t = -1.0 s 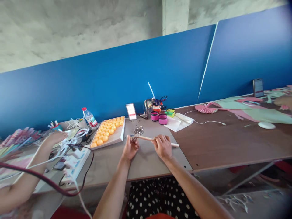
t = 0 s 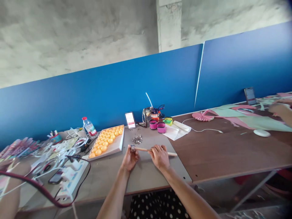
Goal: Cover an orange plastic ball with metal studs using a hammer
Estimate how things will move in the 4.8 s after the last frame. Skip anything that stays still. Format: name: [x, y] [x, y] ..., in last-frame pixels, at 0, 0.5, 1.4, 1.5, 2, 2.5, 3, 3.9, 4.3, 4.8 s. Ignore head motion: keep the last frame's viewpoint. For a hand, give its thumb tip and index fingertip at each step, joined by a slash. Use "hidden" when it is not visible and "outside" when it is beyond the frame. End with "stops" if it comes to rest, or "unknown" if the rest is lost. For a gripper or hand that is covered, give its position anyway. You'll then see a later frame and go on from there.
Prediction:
silver stud-covered ball: [133, 149] [131, 149] [131, 149] [131, 148] [132, 148] [132, 151] [131, 151] [131, 151] [133, 148] [116, 136]
left hand: [130, 145]/[134, 150] [130, 145]/[134, 149] [129, 145]/[134, 148] [129, 145]/[134, 148] [130, 145]/[134, 150] [128, 145]/[134, 147] [128, 145]/[134, 147] [129, 145]/[134, 147] [132, 146]/[131, 142] [120, 137]/[118, 133]

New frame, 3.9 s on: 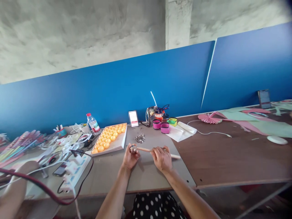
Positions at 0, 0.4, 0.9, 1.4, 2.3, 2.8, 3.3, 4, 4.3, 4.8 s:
wooden-handled hammer: [156, 152] [157, 150] [158, 149] [158, 148] [162, 146] [171, 148] [171, 150] [171, 151] [174, 146] [176, 146]
silver stud-covered ball: [133, 149] [135, 146] [119, 133] [122, 140] stops
left hand: [131, 143]/[136, 145] [135, 144]/[134, 140] [123, 134]/[121, 130] [119, 135]/[117, 134] [126, 130]/[125, 130] [132, 137]/[135, 138] [132, 140]/[135, 141] stops
right hand: [153, 151]/[153, 151] [155, 150]/[154, 149] [156, 149]/[155, 149] [156, 149]/[155, 148] [157, 147]/[157, 146] [166, 146]/[167, 145] [167, 147]/[168, 147] [159, 146]/[157, 144] [162, 139]/[161, 137] [138, 141]/[140, 132]

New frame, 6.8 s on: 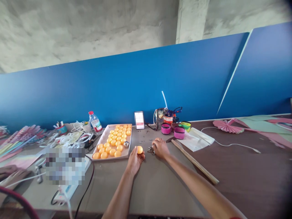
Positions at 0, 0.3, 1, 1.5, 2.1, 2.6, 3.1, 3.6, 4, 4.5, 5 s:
orange plastic ball: [140, 150] [140, 150] [140, 149] [140, 149] [143, 150] [146, 152] stops
left hand: [138, 146]/[141, 149] [138, 146]/[141, 149] [138, 146]/[141, 149] [139, 145]/[141, 148] [141, 149]/[143, 146] [146, 153]/[145, 147] [143, 152]/[145, 147] [145, 153]/[146, 148] [144, 152]/[145, 148] stops
right hand: [154, 146]/[152, 145] [151, 148]/[149, 145] [143, 144]/[143, 137] [144, 149]/[145, 153] [155, 155]/[154, 154] [155, 151]/[154, 153] [158, 155]/[159, 154] [159, 154]/[158, 152] [160, 166]/[157, 166] [161, 175]/[158, 179] [155, 152]/[155, 152]

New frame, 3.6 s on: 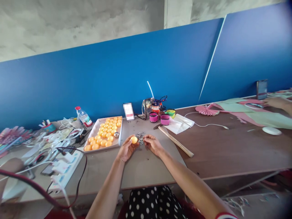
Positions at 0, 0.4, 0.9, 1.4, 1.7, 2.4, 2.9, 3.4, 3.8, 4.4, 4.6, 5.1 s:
orange plastic ball: [134, 140] [133, 139] [133, 140] [133, 139] [131, 138] [130, 138] [132, 139] [131, 138] [131, 138] [130, 138] [128, 138] [127, 138]
left hand: [133, 140]/[134, 136] [131, 139]/[133, 136] [131, 140]/[133, 136] [131, 139]/[133, 135] [129, 138]/[131, 135] [128, 138]/[130, 134] [131, 139]/[132, 134] [131, 141]/[132, 133] [130, 140]/[132, 137] [128, 140]/[131, 133] [127, 140]/[130, 132] [125, 137]/[131, 134]
right hand: [145, 139]/[145, 138] [146, 149]/[144, 149] [147, 157]/[145, 160] [142, 138]/[142, 138] [143, 145]/[142, 145] [151, 140]/[149, 141] [149, 136]/[148, 137] [145, 137]/[145, 137] [144, 139]/[144, 138] stops

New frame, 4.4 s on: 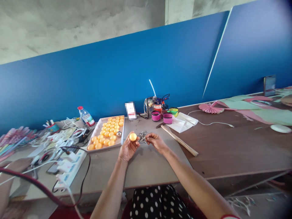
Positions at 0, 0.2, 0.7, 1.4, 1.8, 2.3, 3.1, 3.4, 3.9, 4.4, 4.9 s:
orange plastic ball: [133, 137] [131, 137] [130, 137] [133, 139] [135, 140] [136, 139] [135, 137] [135, 138] [135, 137] [137, 139] [139, 140]
left hand: [131, 139]/[133, 132] [130, 139]/[132, 131] [128, 136]/[134, 134] [129, 136]/[134, 134] [133, 138]/[136, 135] [135, 140]/[136, 134] [133, 140]/[134, 133] [133, 139]/[134, 134] [133, 139]/[134, 135] [135, 140]/[136, 136] [137, 141]/[138, 137]

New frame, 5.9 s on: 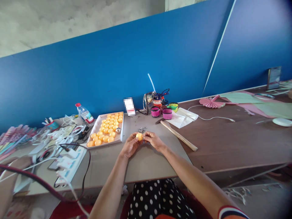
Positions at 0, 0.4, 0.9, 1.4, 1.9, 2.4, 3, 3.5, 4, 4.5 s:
left hand: [138, 138]/[139, 134] [138, 138]/[139, 134] [138, 138]/[139, 134] [138, 138]/[139, 134] [138, 138]/[139, 135] [139, 138]/[139, 135] [140, 138]/[139, 135] [140, 139]/[140, 135] [137, 136]/[138, 134] [133, 135]/[135, 130]
right hand: [143, 137]/[143, 138] [143, 138]/[144, 138] [143, 138]/[144, 138] [143, 137]/[144, 137] [143, 138]/[143, 138] [144, 138]/[144, 138] [144, 137]/[146, 137] [144, 138]/[145, 139] [144, 135]/[145, 136] [150, 136]/[149, 134]

